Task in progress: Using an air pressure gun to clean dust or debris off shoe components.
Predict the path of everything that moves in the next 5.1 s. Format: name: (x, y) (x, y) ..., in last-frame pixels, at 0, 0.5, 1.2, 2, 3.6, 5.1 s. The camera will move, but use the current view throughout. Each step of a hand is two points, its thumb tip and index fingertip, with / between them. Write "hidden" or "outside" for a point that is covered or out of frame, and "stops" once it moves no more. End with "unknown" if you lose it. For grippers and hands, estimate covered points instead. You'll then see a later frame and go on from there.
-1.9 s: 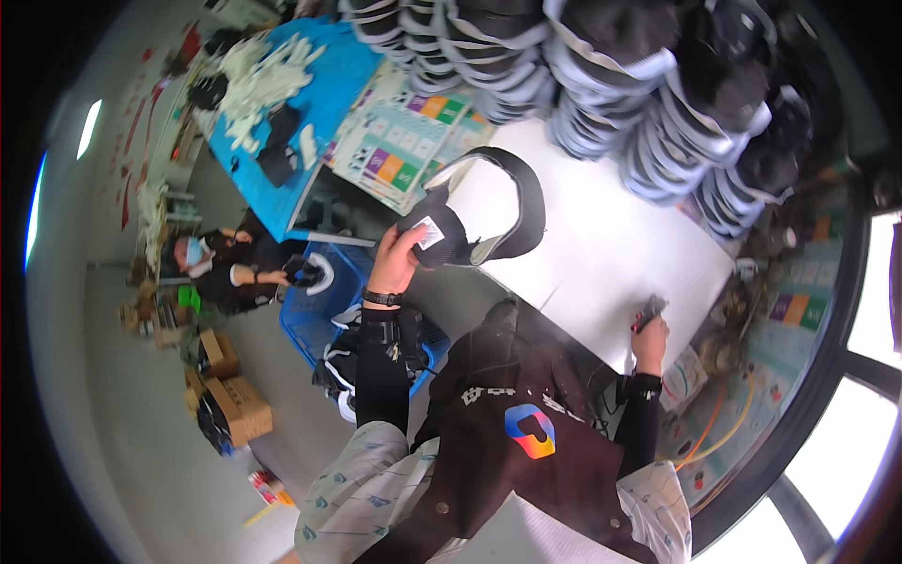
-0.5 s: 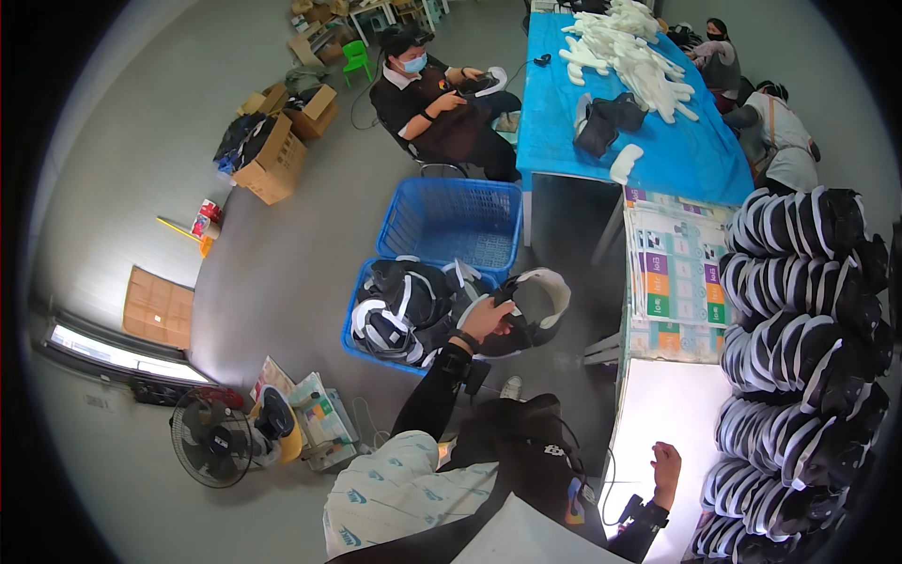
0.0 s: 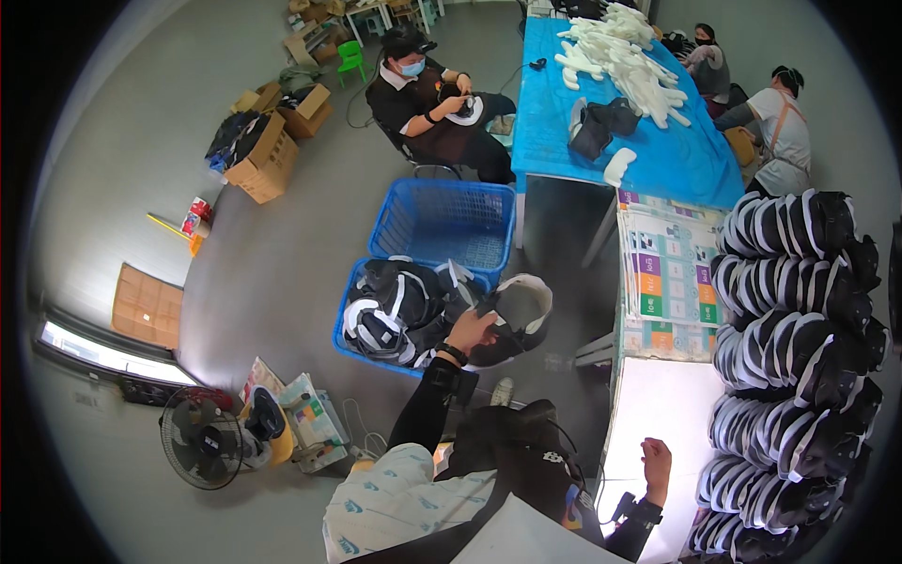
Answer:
black shoe upper with cream lining: (509, 319) (507, 319) (510, 317) (499, 322) (519, 319) (598, 318)
left hand: (496, 313)/(496, 321) (492, 316)/(492, 325) (494, 314)/(492, 321) (482, 319)/(484, 327) (482, 316)/(489, 321) (566, 339)/(561, 310)
right hand: (647, 445)/(646, 441) (638, 437)/(640, 432) (625, 432)/(627, 427) (609, 414)/(678, 340) (608, 449)/(608, 423) (609, 522)/(607, 524)

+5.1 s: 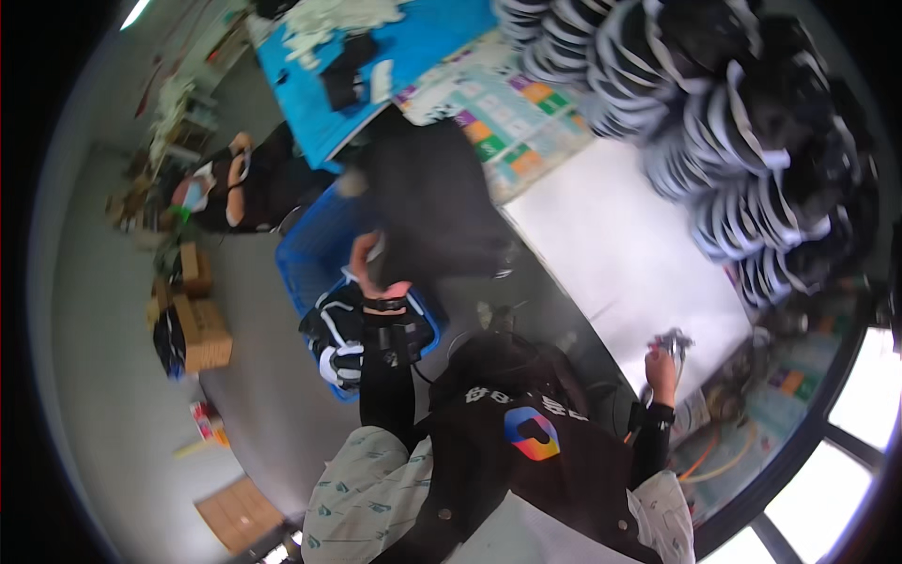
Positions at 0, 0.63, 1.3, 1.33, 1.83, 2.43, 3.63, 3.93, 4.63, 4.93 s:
black shoe upper with cream lining: (423, 204) (417, 247) (572, 239) (580, 248) (618, 285) (604, 286) (682, 264) (698, 282) (687, 305) (605, 285)
air pressure gun: (671, 347) (675, 359) (669, 366) (669, 368) (657, 368) (648, 349) (696, 400) (685, 401) (680, 410) (678, 397)
left hand: (404, 245)/(392, 225) (375, 257)/(389, 248) (528, 221)/(545, 237) (539, 224)/(555, 241) (604, 259)/(591, 259) (593, 256)/(587, 256) (658, 253)/(654, 251) (674, 296)/(671, 278) (662, 293)/(667, 284) (587, 250)/(601, 253)
right hand: (655, 361)/(657, 363) (664, 381)/(685, 368) (662, 385)/(669, 369) (660, 388)/(666, 369) (655, 387)/(654, 378) (651, 367)/(645, 360) (683, 416)/(690, 398) (673, 417)/(679, 400) (667, 426)/(674, 415) (667, 416)/(670, 404)

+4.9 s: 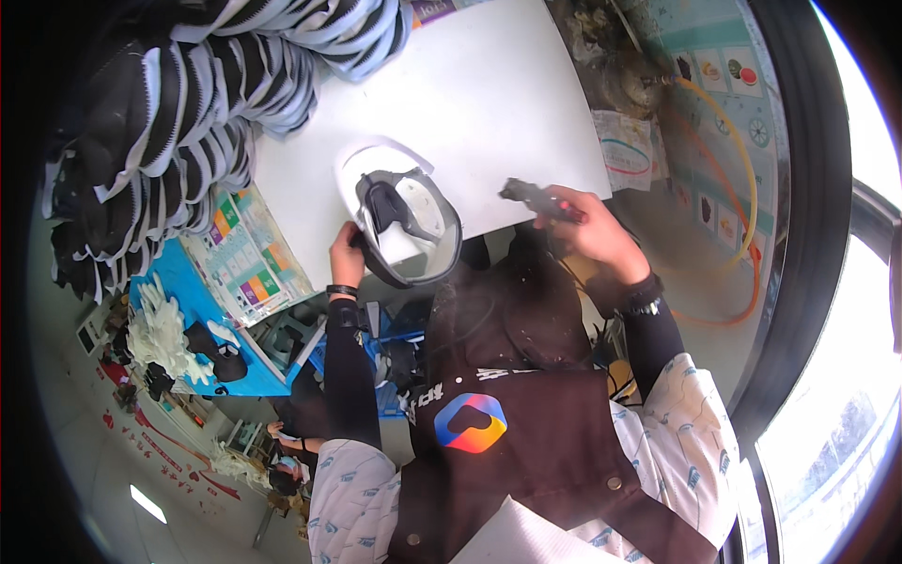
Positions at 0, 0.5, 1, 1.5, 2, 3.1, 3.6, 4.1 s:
black shoe upper with cream lining: (400, 219) (421, 206) (422, 203) (376, 204) (392, 175) (366, 193) (351, 218) (352, 241)
air pressure gun: (538, 200) (471, 200) (480, 199) (563, 168) (549, 189) (495, 211) (483, 243) (459, 236)
left hand: (355, 242)/(360, 226) (365, 226)/(376, 210) (366, 226)/(377, 209) (339, 225)/(326, 218) (338, 210)/(334, 195) (352, 241)/(345, 225) (295, 249)/(300, 243) (305, 261)/(311, 255)
right hand: (557, 230)/(543, 215) (490, 210)/(482, 205) (498, 212)/(490, 203) (574, 202)/(554, 176) (568, 221)/(543, 197) (514, 242)/(502, 231) (508, 265)/(491, 252) (487, 254)/(477, 241)

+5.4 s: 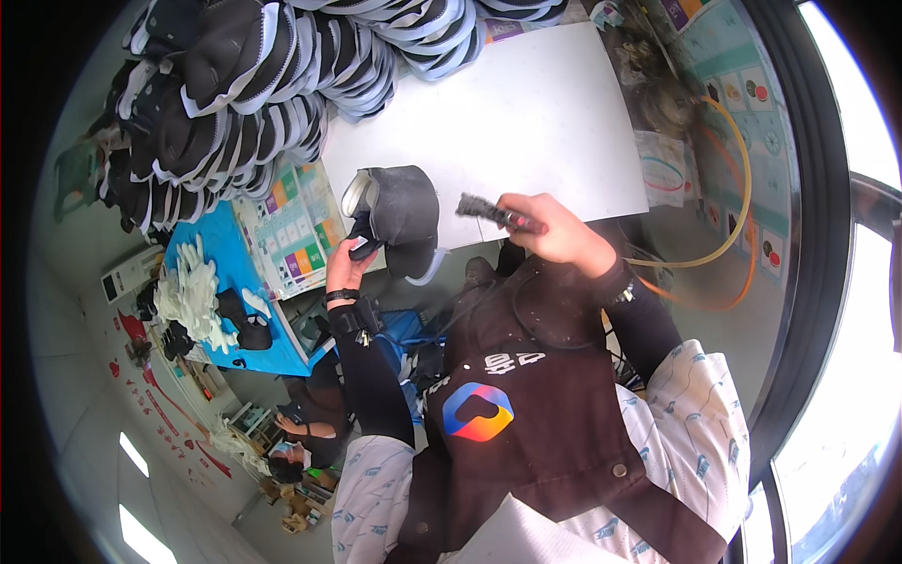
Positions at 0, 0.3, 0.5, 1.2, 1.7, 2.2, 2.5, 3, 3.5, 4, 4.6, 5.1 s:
black shoe upper with cream lining: (395, 219) (397, 218) (397, 219) (394, 233) (307, 277) (133, 382) (135, 363) hidden hidden hidden hidden hidden
air pressure gun: (496, 214) (502, 203) (500, 231) (543, 160) (509, 168) (500, 185) (505, 184) (507, 183) (525, 196) (548, 187) (553, 152) (575, 147)
left hand: (352, 238)/(360, 237) (355, 239)/(361, 237) (353, 245)/(359, 242) (357, 281)/(364, 276) (263, 329)/(265, 318) (213, 320)/(196, 313) (272, 273)/(268, 260) (272, 276)/(268, 263) (168, 232)/(157, 228) (144, 80)/(134, 105) (156, 22)/(141, 50) (179, 18)/(188, 34)
right hand: (517, 235)/(505, 221) (527, 221)/(516, 210) (525, 244)/(515, 236) (563, 183)/(541, 167) (530, 190)/(514, 177) (514, 207)/(499, 190) (522, 210)/(505, 192) (520, 206)/(512, 194) (538, 224)/(527, 207) (556, 210)/(556, 198) (552, 174)/(562, 157) (574, 174)/(584, 152)

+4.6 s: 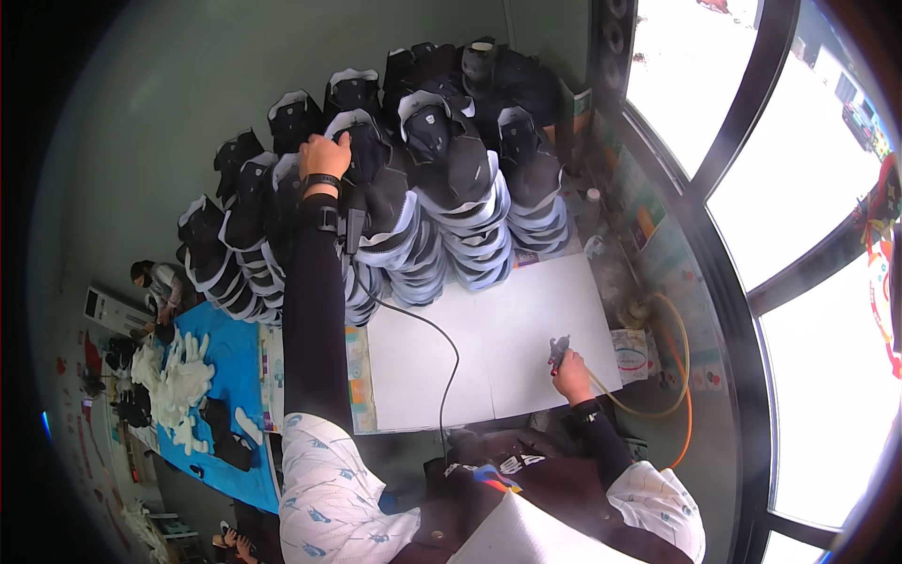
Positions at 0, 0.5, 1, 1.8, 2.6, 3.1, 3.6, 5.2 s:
air pressure gun: (560, 352) (574, 350) (569, 350) (565, 362) (560, 364) (568, 371) (571, 342) (564, 350)
black shoe upper with grey lining: (203, 237) (203, 237) (203, 237) (205, 234) (217, 231) (162, 220) (416, 391) (465, 381)
left hand: (345, 132)/(318, 140) (351, 143)/(346, 161) (337, 138)/(333, 153) (204, 252)/(212, 267) (212, 256)/(219, 268) (172, 272)/(171, 265) (371, 413)/(387, 407) (431, 383)/(432, 370)
right hand: (557, 369)/(565, 357) (571, 371)/(579, 354) (566, 371)/(576, 352) (574, 379)/(574, 363) (568, 378)/(567, 370) (572, 383)/(571, 373) (575, 360)/(577, 343) (489, 349)/(483, 339)

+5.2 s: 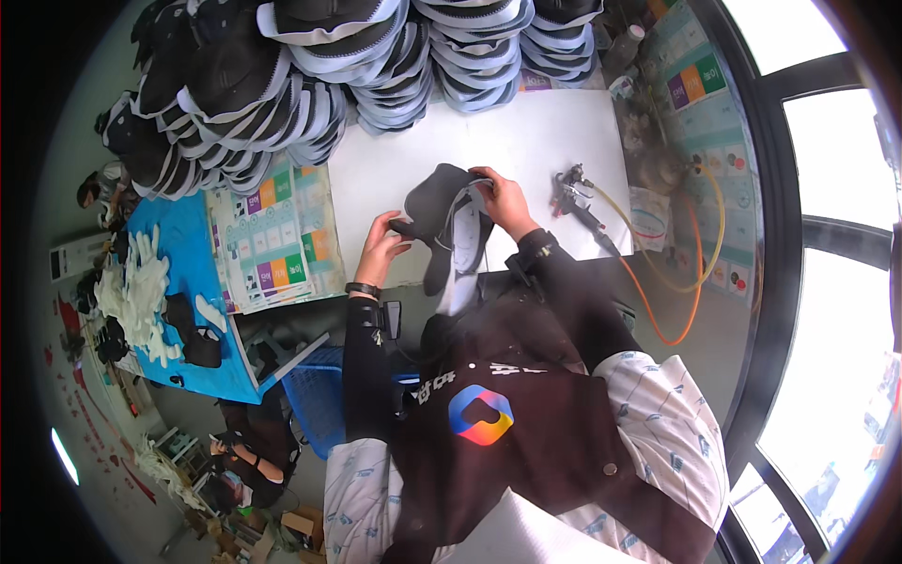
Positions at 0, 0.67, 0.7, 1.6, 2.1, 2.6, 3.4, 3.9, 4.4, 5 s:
air pressure gun: (574, 195) (569, 188) (570, 189) (528, 202) (519, 206) (518, 212) (516, 232) (521, 226) (544, 206) (580, 201)
black shoe upper with grey lining: (448, 230) (459, 196) (463, 195) (466, 194) (465, 194) (464, 195) (466, 197) (478, 188) (488, 169) (451, 185)
left hand: (402, 234)/(402, 216) (428, 222)/(428, 199) (431, 218)/(432, 194) (432, 229)/(432, 204) (429, 220)/(428, 196) (428, 222)/(427, 199) (435, 225)/(433, 200) (454, 208)/(445, 182) (450, 178)/(446, 162) (410, 226)/(410, 216)
right hand: (476, 186)/(469, 173) (568, 214)/(577, 187) (573, 219)/(583, 191) (531, 211)/(523, 208) (519, 209)/(510, 209) (518, 226)/(507, 219) (522, 250)/(511, 242) (530, 239)/(523, 230) (553, 219)/(543, 212) (528, 196)/(531, 185)

